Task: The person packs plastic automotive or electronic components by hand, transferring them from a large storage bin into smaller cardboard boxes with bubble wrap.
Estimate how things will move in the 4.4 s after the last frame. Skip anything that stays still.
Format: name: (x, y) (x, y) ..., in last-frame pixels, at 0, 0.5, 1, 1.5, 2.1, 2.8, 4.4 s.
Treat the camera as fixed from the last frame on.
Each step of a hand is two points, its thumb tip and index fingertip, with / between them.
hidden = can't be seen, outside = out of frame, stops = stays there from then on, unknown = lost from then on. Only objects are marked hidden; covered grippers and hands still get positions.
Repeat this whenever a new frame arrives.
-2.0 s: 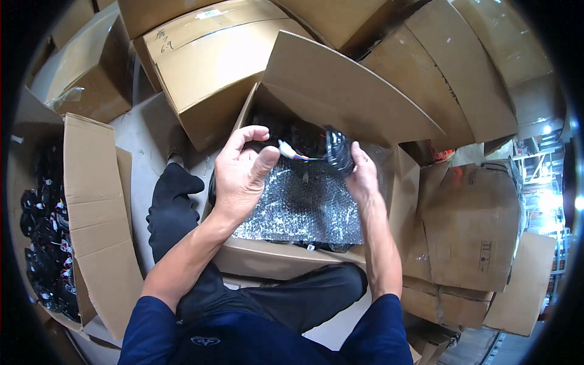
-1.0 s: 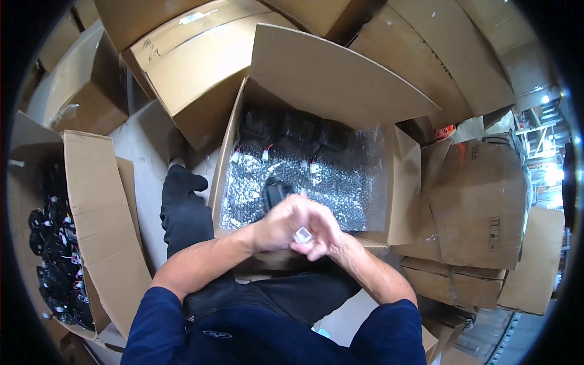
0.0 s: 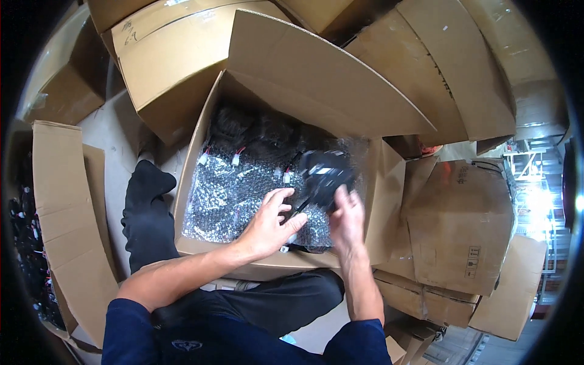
black plastic-wrapped component with wire connector: (327, 175) (321, 157) hidden hidden hidden (331, 167) (331, 167)
black plastic-wrapped component with wire connector: hidden hidden hidden hidden hidden (58, 211) (174, 206)
left hand: (302, 215)/(292, 194) (296, 221)/(292, 198) (36, 175)/(35, 159) (45, 206)/(46, 207) unknown
right hand: (341, 188)/(338, 182) (340, 160)/(353, 155) (319, 191)/(325, 180) (318, 216)/(322, 197) (321, 223)/(322, 220) (129, 240)/(105, 208) (238, 206)/(212, 192)

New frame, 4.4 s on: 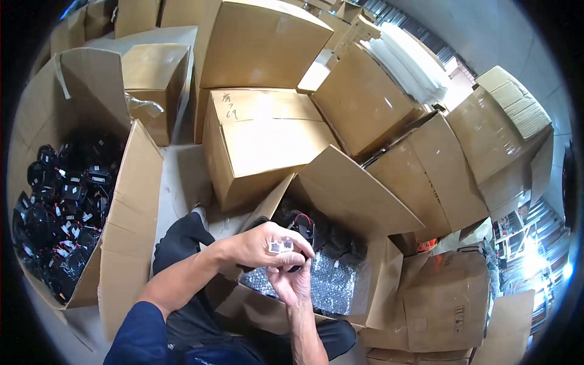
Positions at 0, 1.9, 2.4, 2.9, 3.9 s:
black plastic-wrapped component with wire connector: (260, 246) (275, 242) stops
black plastic-wrapped component with wire connector: (299, 239) (302, 254) stops
black plastic-wrapped component with wire connector: hidden hidden hidden (43, 248) (200, 158)
left hand: (302, 261)/(312, 255) (182, 287)/(182, 275) (35, 225)/(30, 193) (41, 268)/(35, 239) (167, 187)/(157, 149)
right hand: (312, 253)/(292, 243) (336, 268)/(336, 265) (346, 290)/(347, 288) (339, 292)/(339, 292) (291, 305)/(211, 271)

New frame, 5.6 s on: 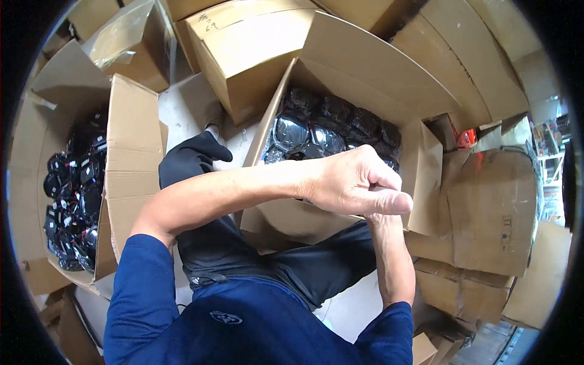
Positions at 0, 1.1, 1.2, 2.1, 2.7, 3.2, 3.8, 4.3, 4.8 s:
black plastic-wrapped component with wire connector: hidden hidden hidden (85, 141) (362, 155) (322, 185) stops
black plastic-wrapped component with wire connector: hidden hidden hidden hidden (99, 202) (151, 97) (348, 193) (354, 196) (354, 196)
left hand: (401, 210)/(383, 210) (83, 216)/(73, 188) (77, 205)/(72, 195) unknown
right hand: (342, 177)/(340, 158) (310, 178)/(319, 186) (308, 178)/(318, 186) (136, 193)/(159, 109) (361, 155)/(376, 136) (331, 161)/(330, 157) (360, 184)/(361, 187) (373, 200)/(375, 197) (365, 193)/(371, 191)

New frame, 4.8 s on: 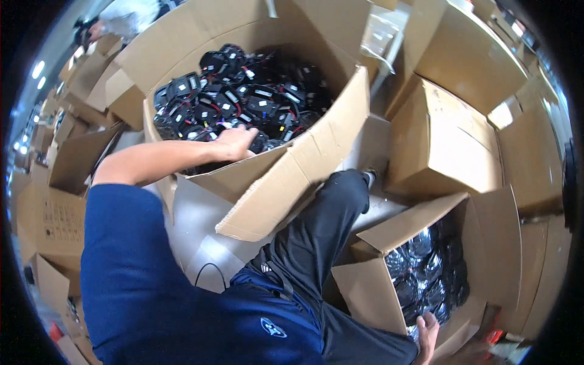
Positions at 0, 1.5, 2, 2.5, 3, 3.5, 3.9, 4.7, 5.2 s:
black plastic-wrapped component with wire connector: (255, 143) (420, 334) stops
clear bubble wrap sheet: hidden hidden hidden (380, 356) (374, 352) outside hidden (457, 359) (449, 311)
left hand: (250, 155)/(254, 131) (251, 45)/(268, 50) (244, 98)/(232, 101) (288, 46)/(284, 39) (422, 173)/(427, 169) (419, 336)/(432, 331) outside (495, 346)/(496, 342) (496, 239)/(492, 231)
right hand: (420, 320)/(424, 322) (427, 336)/(429, 338) (410, 342)/(420, 338) (367, 354)/(367, 359) (361, 351)/(365, 350) outside unknown

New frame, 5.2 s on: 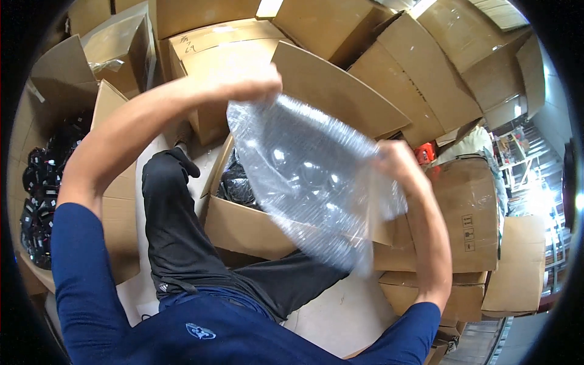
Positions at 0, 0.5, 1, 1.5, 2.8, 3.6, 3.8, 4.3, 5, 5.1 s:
clear bubble wrap sheet: (310, 178) (296, 149) (300, 157) (292, 170) (266, 163) stops
black plastic-wrapped component with wire connector: hidden hidden hidden hidden (54, 207) (41, 180) (57, 164) (130, 204) (263, 129) (264, 129)
left hand: (277, 87)/(270, 86) (252, 178)/(251, 173) (254, 178)/(248, 173) (248, 206)/(252, 190) (52, 228)/(41, 197) (35, 170)/(37, 164) (48, 147)/(50, 136) (109, 196)/(114, 164) (78, 194)/(72, 185) (79, 191)/(74, 182)
right hand: (378, 158)/(381, 155) (354, 199)/(347, 191) (350, 197)/(350, 192) (336, 206)/(343, 197) (322, 186)/(326, 177) (215, 160)/(213, 147) (105, 150)/(111, 122) (133, 179)/(105, 191) (265, 113)/(275, 123) (268, 114)/(279, 122)

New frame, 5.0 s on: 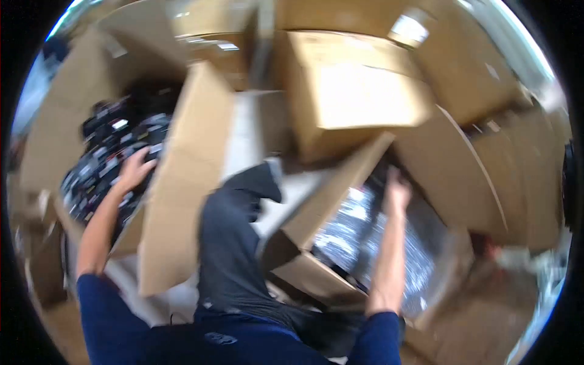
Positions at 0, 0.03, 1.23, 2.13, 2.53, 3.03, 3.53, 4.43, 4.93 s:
black plastic-wrapped component with wire connector: hidden hidden (421, 242) (405, 197) (411, 198) (420, 200) stops
black plastic-wrapped component with wire connector: hidden hidden hidden hidden (145, 126) (281, 205) (400, 268) (441, 226) (441, 226)
black plastic-wrapped component with wire connector: hidden hidden hidden (125, 137) (136, 49) (421, 96) (425, 137) (430, 247) (441, 234)
black plastic-wrapped component with wire connector: hidden hidden hidden hidden (96, 51) (324, 90) (378, 151) (422, 207) (394, 211)
left hand: (154, 164)/(150, 149) (156, 162)/(152, 148) (176, 143)/(172, 123) (119, 128)/(116, 108) (97, 65)/(92, 61) (361, 67)/(334, 67) (393, 133)/(390, 131) (406, 223)/(413, 211) (396, 214)/(391, 201)
right hand: (393, 167)/(395, 177) (395, 170)/(400, 178) (439, 235)/(429, 230) (423, 197)/(429, 202) (372, 195)/(380, 179) (291, 239)/(281, 233) (406, 290)/(421, 279) (452, 261)/(443, 243) (439, 240)/(448, 240)

